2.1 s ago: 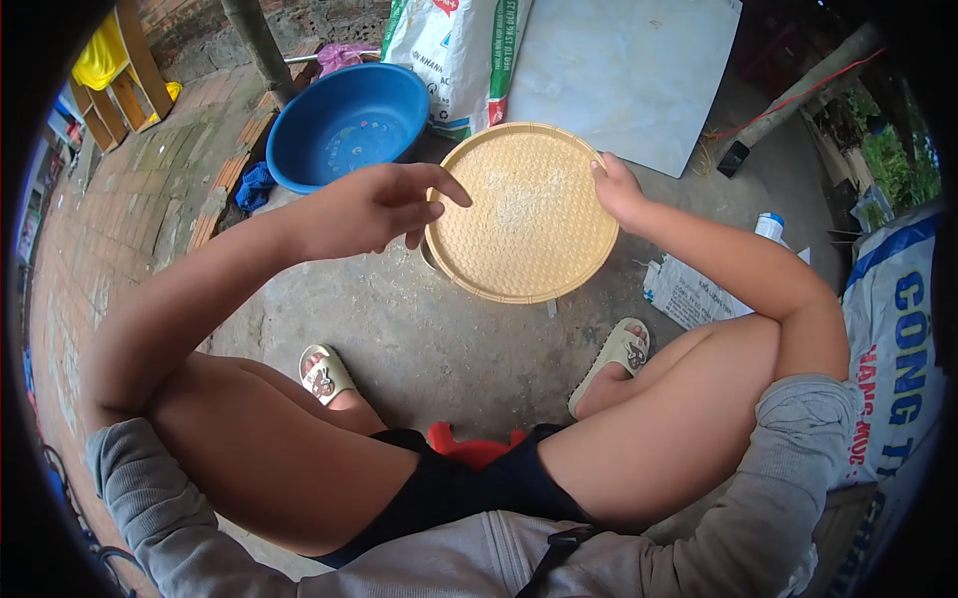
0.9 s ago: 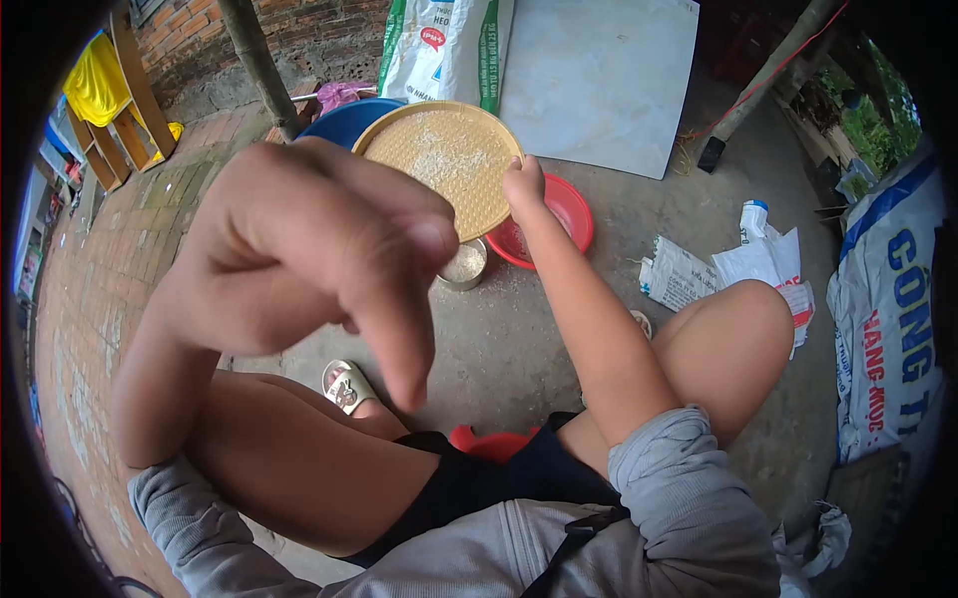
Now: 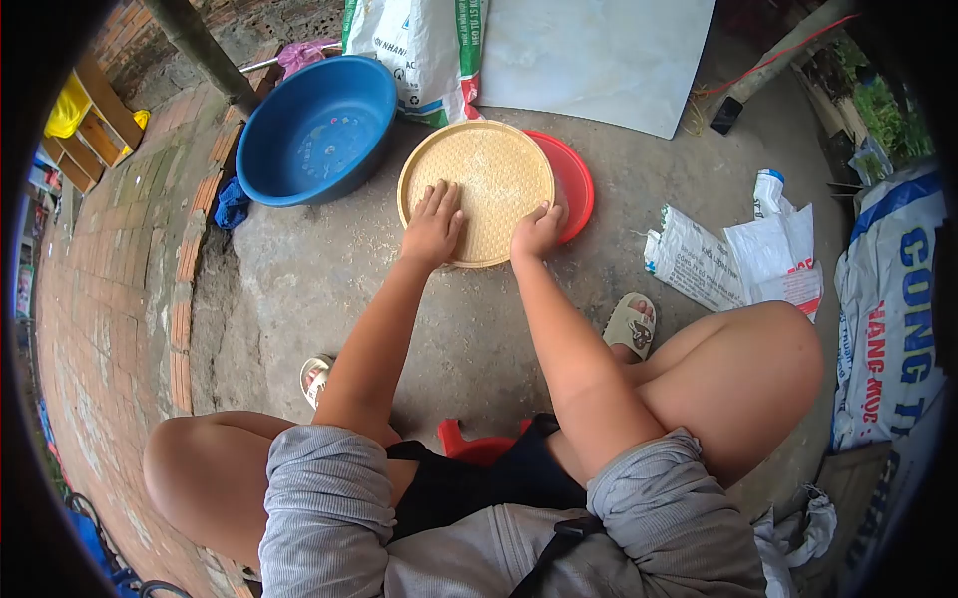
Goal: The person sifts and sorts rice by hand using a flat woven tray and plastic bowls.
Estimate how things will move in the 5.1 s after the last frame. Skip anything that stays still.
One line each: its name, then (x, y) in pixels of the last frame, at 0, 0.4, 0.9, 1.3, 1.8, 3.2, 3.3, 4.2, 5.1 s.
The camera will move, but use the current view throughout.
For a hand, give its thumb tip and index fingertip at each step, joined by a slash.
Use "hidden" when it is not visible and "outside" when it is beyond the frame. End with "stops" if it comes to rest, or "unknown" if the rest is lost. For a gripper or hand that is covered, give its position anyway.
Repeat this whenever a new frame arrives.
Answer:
round woven tray: (476, 193) (477, 205) (475, 201) (470, 205) (465, 207) (399, 178) (394, 176) (393, 187) (447, 178)
left hand: (461, 214)/(455, 187) (459, 195)/(439, 172) (522, 213)/(523, 183) (478, 177)/(468, 151) (517, 220)/(517, 187) (321, 190)/(330, 186) (319, 189)/(328, 186) (344, 165)/(343, 158) (399, 181)/(403, 165)
right hand: (545, 202)/(545, 210) (542, 204)/(544, 211) (542, 201)/(540, 210) (538, 206)/(538, 217) (535, 200)/(534, 209) (475, 193)/(467, 196) (472, 195)/(462, 199) (451, 219)/(448, 222) (471, 215)/(452, 225)

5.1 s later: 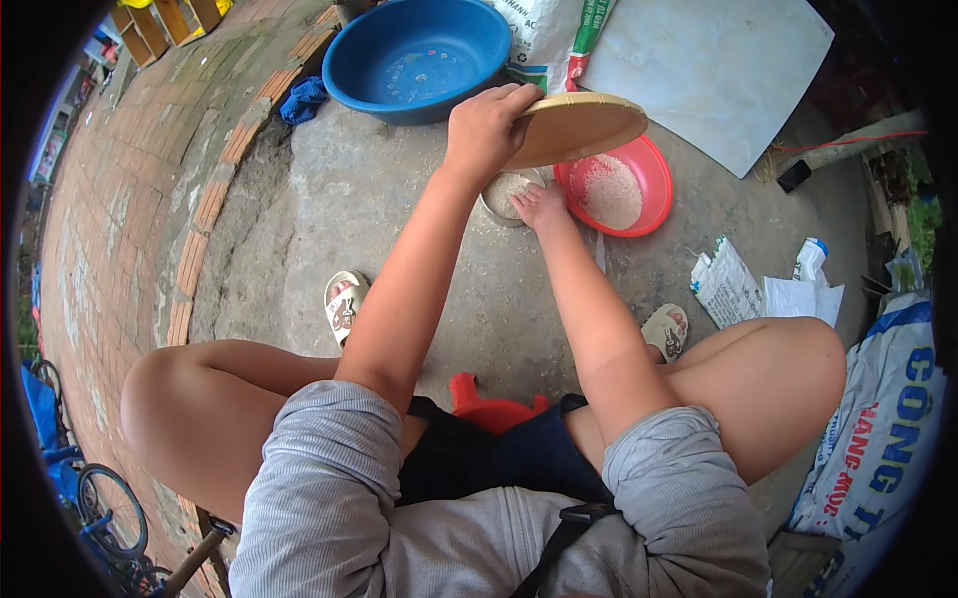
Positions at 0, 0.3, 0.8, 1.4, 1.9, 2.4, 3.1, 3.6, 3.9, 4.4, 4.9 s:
round woven tray: (569, 129) (548, 125) (379, 212) (416, 208) stops
small metal bowl: (512, 194) (512, 194) (515, 194) (519, 208) (517, 216) (520, 219) (522, 215) (522, 211) (526, 219) stops
left hand: (527, 112)/(538, 99) (504, 96)/(510, 81) (342, 143)/(337, 144) (375, 200)/(349, 192) (407, 172)/(393, 164) (520, 189)/(524, 196) (514, 180)/(507, 191) (512, 181)/(513, 198) (507, 188)/(513, 205) (522, 197)/(519, 206) (526, 196)/(517, 206)
right hand: (552, 179)/(528, 184) (533, 178)/(526, 182) (503, 213)/(508, 187) (503, 228)/(510, 193) (498, 229)/(504, 207) (505, 228)/(502, 213) (504, 196)/(513, 193) (519, 195)/(527, 198) (520, 205)/(529, 204) (521, 210)/(523, 209) (527, 197)/(528, 208)

